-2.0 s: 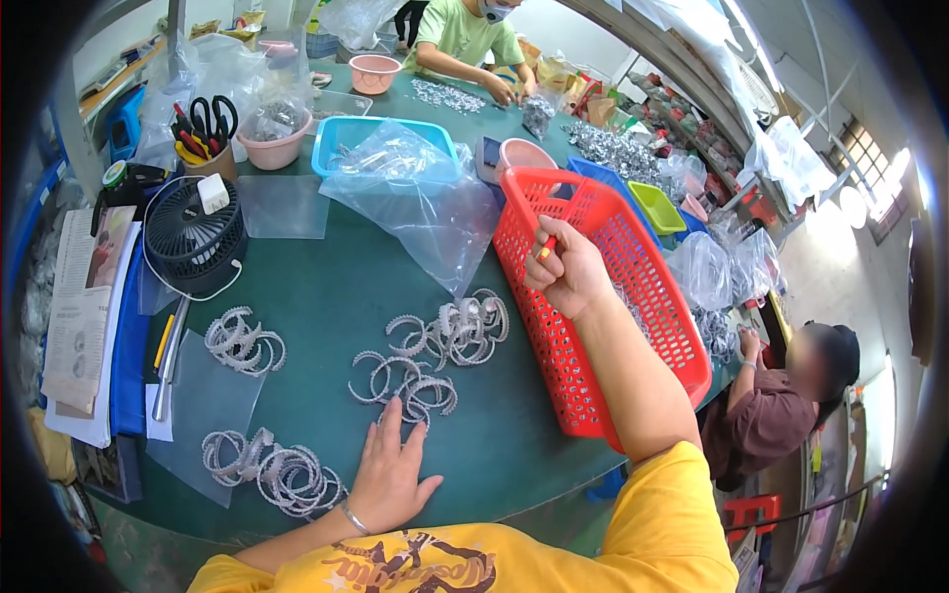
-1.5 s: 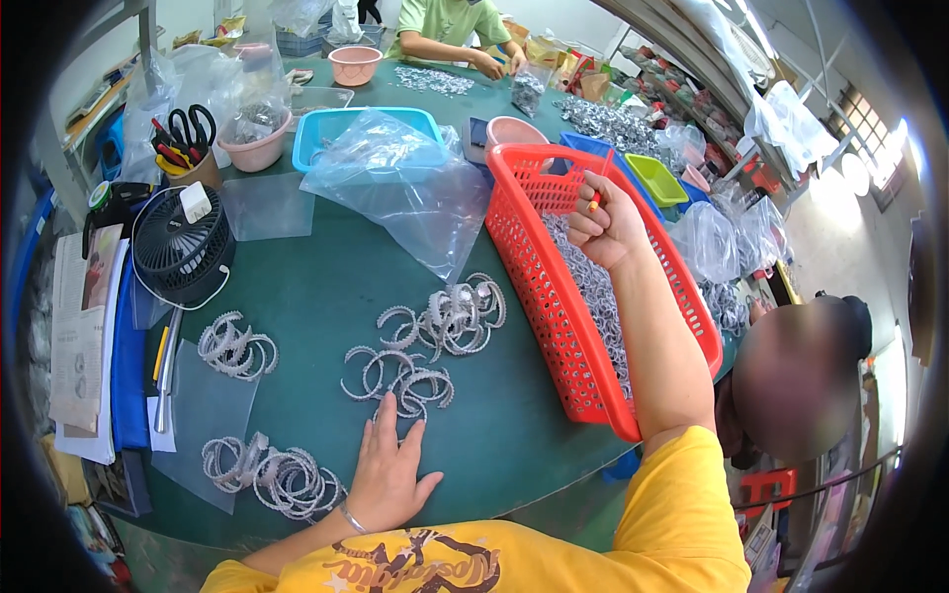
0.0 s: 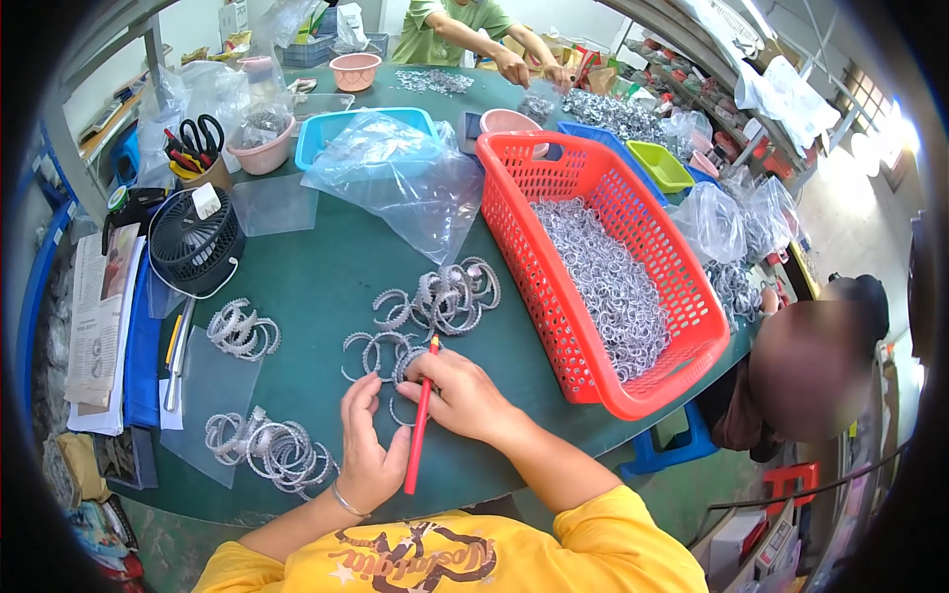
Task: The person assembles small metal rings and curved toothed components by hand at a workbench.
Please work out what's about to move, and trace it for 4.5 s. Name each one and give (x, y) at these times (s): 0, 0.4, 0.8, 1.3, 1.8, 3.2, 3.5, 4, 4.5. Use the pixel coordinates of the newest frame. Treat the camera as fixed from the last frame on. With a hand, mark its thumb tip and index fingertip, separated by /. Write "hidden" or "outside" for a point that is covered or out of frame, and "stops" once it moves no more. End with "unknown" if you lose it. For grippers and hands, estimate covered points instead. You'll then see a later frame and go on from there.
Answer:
red pencil: (421, 415) (482, 386) (452, 381) (495, 395) (472, 413) (467, 413) (461, 414) (458, 406) (489, 422)
toothed silver open bangle: (421, 366) (421, 366) (423, 361) (413, 392) (403, 392) (398, 394) (395, 391) (408, 381) (410, 400)
left hand: (400, 431)/(376, 384) (394, 426)/(368, 376) (402, 420)/(365, 373) (382, 401)/(386, 387) (386, 410)/(374, 378) (387, 410)/(367, 381) (392, 415)/(367, 380) (399, 421)/(377, 383) (382, 422)/(382, 402)
right hand: (404, 394)/(417, 383) (460, 341)/(473, 343) (445, 351)/(458, 349) (448, 356)/(463, 354) (434, 388)/(461, 377) (430, 390)/(449, 378) (429, 393)/(443, 381) (434, 383)/(456, 369) (453, 378)/(466, 372)

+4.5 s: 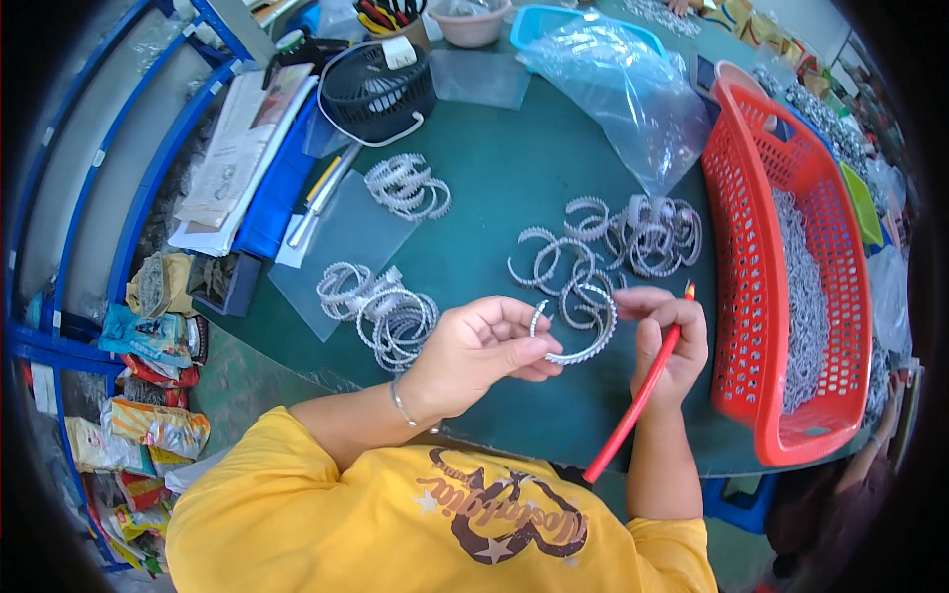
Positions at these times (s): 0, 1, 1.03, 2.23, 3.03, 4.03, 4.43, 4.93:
red pencil: (647, 388) (652, 365) (657, 365) (657, 378) (629, 381) (621, 387) (614, 383) (591, 387)
toothed silver open bangle: (575, 325) (428, 365) (428, 365) hidden hidden hidden hidden hidden
toothed silver open bangle: (597, 285) (597, 285) (597, 285) (567, 325) (562, 328) (568, 322) (567, 330) (565, 319)
left hand: (536, 337)/(543, 315) (539, 9)/(539, 19) (546, 16)/(544, 25) (538, 327)/(530, 279) (529, 351)/(533, 322) (531, 356)/(529, 295) (527, 354)/(516, 312) (551, 336)/(541, 291)
right hand: (636, 322)/(649, 321) (653, 294)/(657, 303) (661, 291)/(663, 300) (613, 329)/(633, 323) (598, 332)/(633, 327) (600, 344)/(642, 333) (596, 343)/(637, 332) (569, 353)/(607, 330)

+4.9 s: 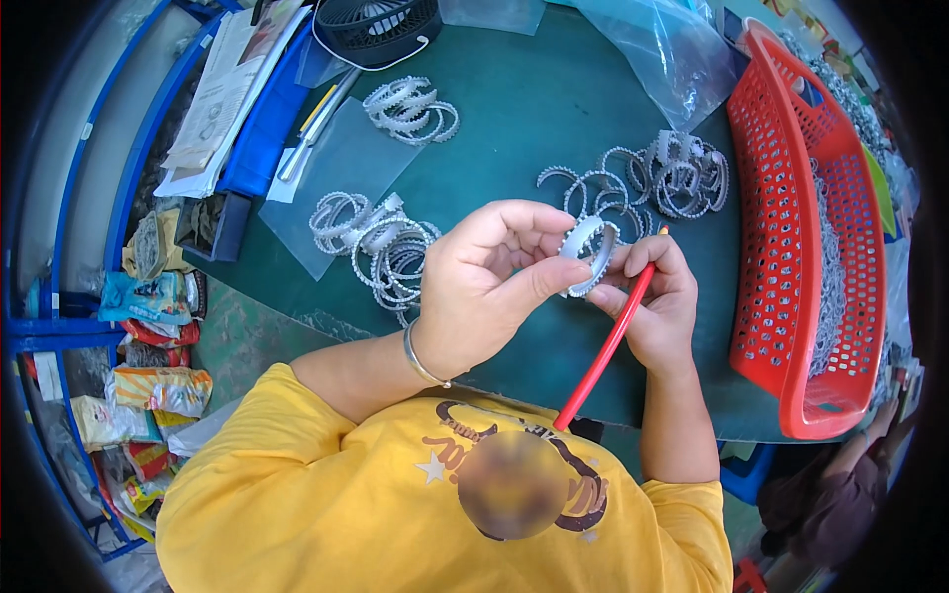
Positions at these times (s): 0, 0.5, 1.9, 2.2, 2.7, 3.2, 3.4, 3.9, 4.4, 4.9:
red pencil: (614, 334) (634, 356) (630, 259) (606, 265) (632, 279) (632, 277) (632, 275) (628, 272) (651, 258) (681, 255)
toothed silver open bangle: (589, 255) (506, 243) (398, 256) stops
toothed silver open bangle: hidden (609, 231) (624, 221) (624, 217) (635, 223) stops
small pronged metal piece: hidden hidden hidden hidden outside outside outside outside (661, 199) (682, 204)
left hand: (579, 271)/(567, 218) (490, 297)/(479, 249) (363, 82)/(373, 61) outside outside outside outside outside (667, 184)/(663, 177) (589, 187)/(597, 153)
right hand: (591, 294)/(634, 271) (600, 299)/(616, 290) (639, 223)/(659, 229) (616, 237)/(636, 245) (637, 246)/(660, 255) (638, 244)/(661, 253) (635, 243)/(658, 250) (633, 241)/(656, 247) (654, 232)/(679, 240) (701, 214)/(714, 224)

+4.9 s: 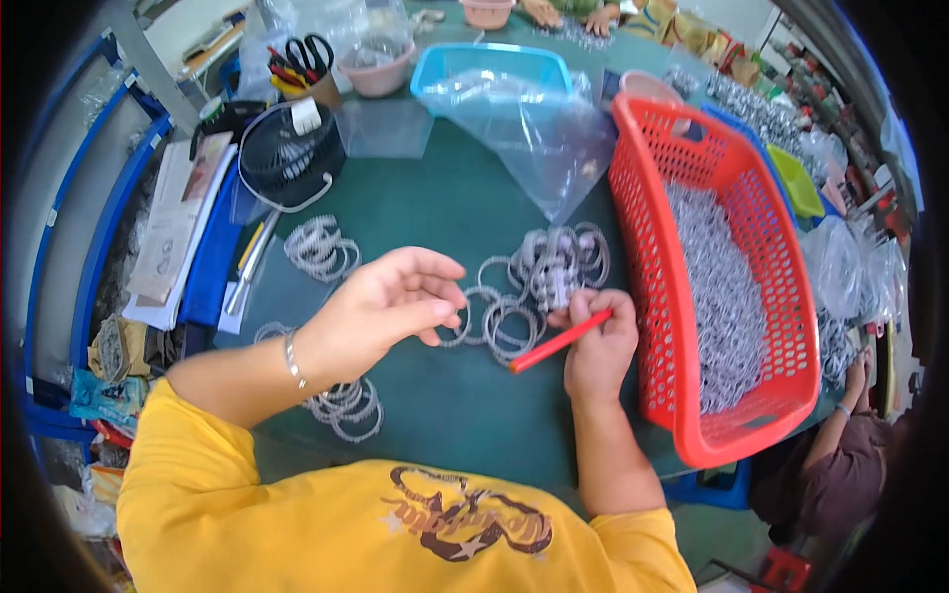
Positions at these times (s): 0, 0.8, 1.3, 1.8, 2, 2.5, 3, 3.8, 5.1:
red pencil: (564, 338) (554, 355) (575, 430) (572, 437) (572, 428) (518, 382) (556, 450) (538, 483) (507, 488)
toothed silver open bangle: (512, 326) (512, 326) (512, 326) (512, 326) (512, 326) (502, 327) (487, 396) (467, 437) (455, 437)
small pronged metal piece: (558, 294) (544, 307) (562, 384) (565, 420) (567, 404) hidden hidden (557, 398) (557, 398)
left hand: (449, 316)/(459, 281) (490, 422)/(498, 399) (485, 425)/(493, 404) (488, 425)/(495, 403) (490, 421)/(498, 400) (466, 381)/(469, 360) (481, 401)/(485, 382) (446, 424)/(460, 412) (450, 440)/(459, 399)
right hand: (577, 298)/(591, 303) (565, 315)/(584, 320) (586, 386)/(602, 394) (590, 417)/(589, 412) (593, 405)/(592, 402) (523, 358)/(538, 354) (531, 414)/(560, 400) (517, 436)/(537, 435) (488, 466)/(529, 461)

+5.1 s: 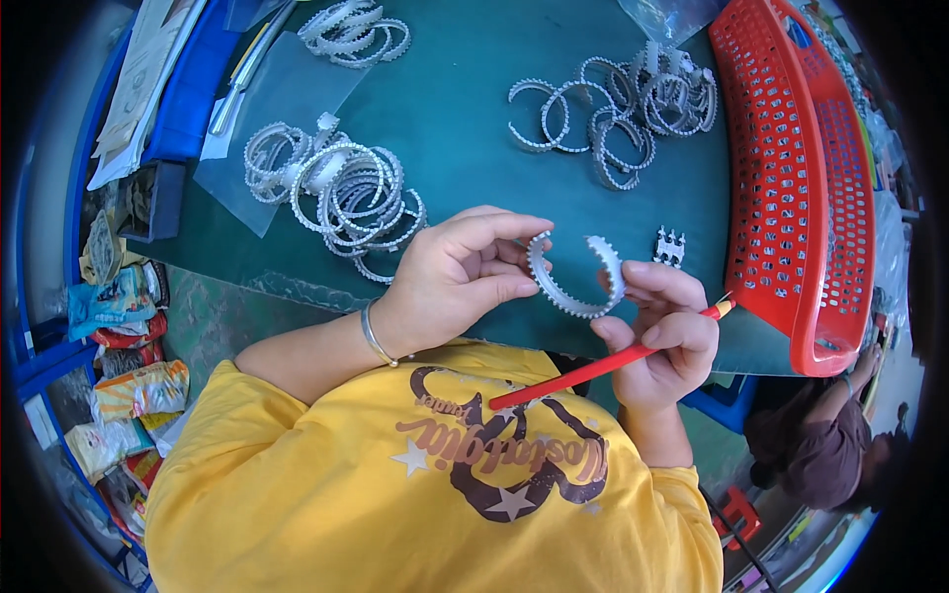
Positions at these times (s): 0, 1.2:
red pencil: (614, 360) (594, 339)
toothed silver open bangle: (575, 276) (595, 263)
left hand: (527, 285)/(550, 225) (548, 268)/(560, 257)
right hand: (589, 326)/(648, 325) (587, 294)/(637, 288)

